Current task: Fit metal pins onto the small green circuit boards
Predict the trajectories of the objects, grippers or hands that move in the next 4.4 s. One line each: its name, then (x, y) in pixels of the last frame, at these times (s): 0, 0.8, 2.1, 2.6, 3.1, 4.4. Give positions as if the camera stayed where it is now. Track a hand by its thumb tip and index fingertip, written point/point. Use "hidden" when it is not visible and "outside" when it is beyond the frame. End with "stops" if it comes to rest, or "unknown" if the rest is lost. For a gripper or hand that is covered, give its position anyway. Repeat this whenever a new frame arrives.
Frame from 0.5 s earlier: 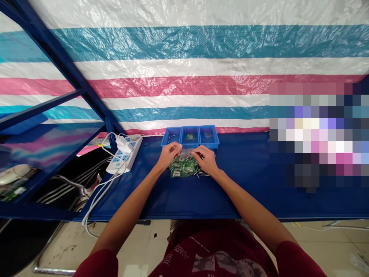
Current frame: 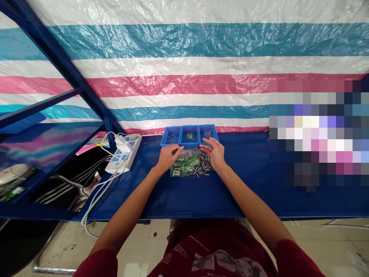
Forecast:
small clear plastic bag: hidden (193, 153) (188, 153) (186, 151) (188, 153) (190, 152)
left hand: (184, 148)/(180, 155) (185, 152)/(185, 152) (186, 150)/(185, 155) (184, 147)/(185, 149) (187, 151)/(187, 153) (189, 151)/(187, 153)
right hand: (209, 139)/(209, 138) (197, 155)/(196, 154) (191, 153)/(189, 155) (191, 154)/(187, 153) (191, 153)/(189, 151) (192, 151)/(191, 154)

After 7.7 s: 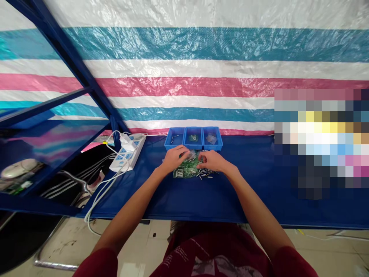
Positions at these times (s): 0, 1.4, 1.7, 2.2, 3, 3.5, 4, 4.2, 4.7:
small clear plastic bag: hidden (198, 154) (198, 153) (199, 143) (194, 150) stops
left hand: (189, 152)/(190, 154) (190, 153)/(190, 155) (190, 153)/(190, 155) (189, 149)/(190, 146) (192, 150)/(191, 152) (191, 149)/(187, 157) (194, 154)/(192, 152) stops
right hand: (197, 167)/(199, 162) (204, 157)/(205, 157) (204, 156)/(204, 157) (204, 144)/(202, 146) (198, 151)/(197, 152) (199, 152)/(192, 151) (196, 151)/(195, 153) stops

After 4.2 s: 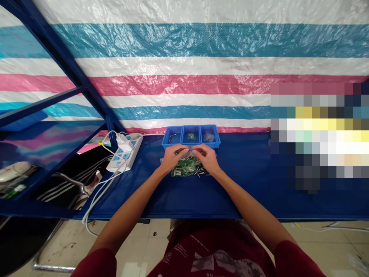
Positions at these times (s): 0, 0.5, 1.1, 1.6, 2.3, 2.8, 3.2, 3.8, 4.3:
small clear plastic bag: (190, 152) (191, 152) (208, 136) (208, 136) hidden hidden hidden hidden hidden
small bag with green circuit board: hidden hidden hidden hidden hidden (194, 156) (195, 154) (194, 148) (189, 151)
right hand: (193, 150)/(191, 149) (194, 149)/(193, 151) (207, 138)/(209, 138) (199, 155)/(199, 153) (197, 155)/(197, 157) (194, 159)/(196, 161) (199, 150)/(199, 154) (201, 143)/(201, 147) (192, 151)/(192, 151)

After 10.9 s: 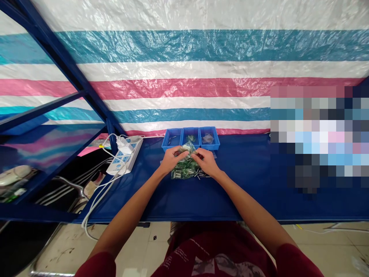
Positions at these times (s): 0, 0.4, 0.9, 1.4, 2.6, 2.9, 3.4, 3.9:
small bag with green circuit board: (190, 148) (190, 148) (191, 140) stops
left hand: (189, 152)/(186, 155) (189, 152)/(186, 155) (181, 145)/(181, 142) (183, 148)/(185, 148) (184, 153)/(186, 153) (184, 154)/(186, 154) (185, 156)/(186, 150) (181, 180)/(183, 155)
right hand: (191, 154)/(195, 161) (192, 153)/(198, 160) (194, 145)/(195, 146) (201, 146)/(197, 143) (194, 159)/(193, 156) (196, 159)/(193, 157) (197, 153)/(195, 153) (196, 179)/(201, 152)

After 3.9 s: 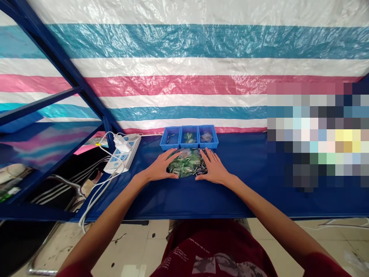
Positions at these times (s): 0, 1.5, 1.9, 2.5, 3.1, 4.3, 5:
left hand: (179, 178)/(181, 153) (186, 173)/(185, 150) (186, 173)/(184, 150) (184, 160)/(185, 148) (183, 159)/(184, 151) (182, 146)/(184, 143) (185, 150)/(186, 148)
right hand: (194, 178)/(199, 151) (189, 168)/(195, 149) (189, 168)/(195, 149) (195, 160)/(194, 149) (195, 168)/(197, 169) (196, 152)/(196, 154) (194, 146)/(196, 151)

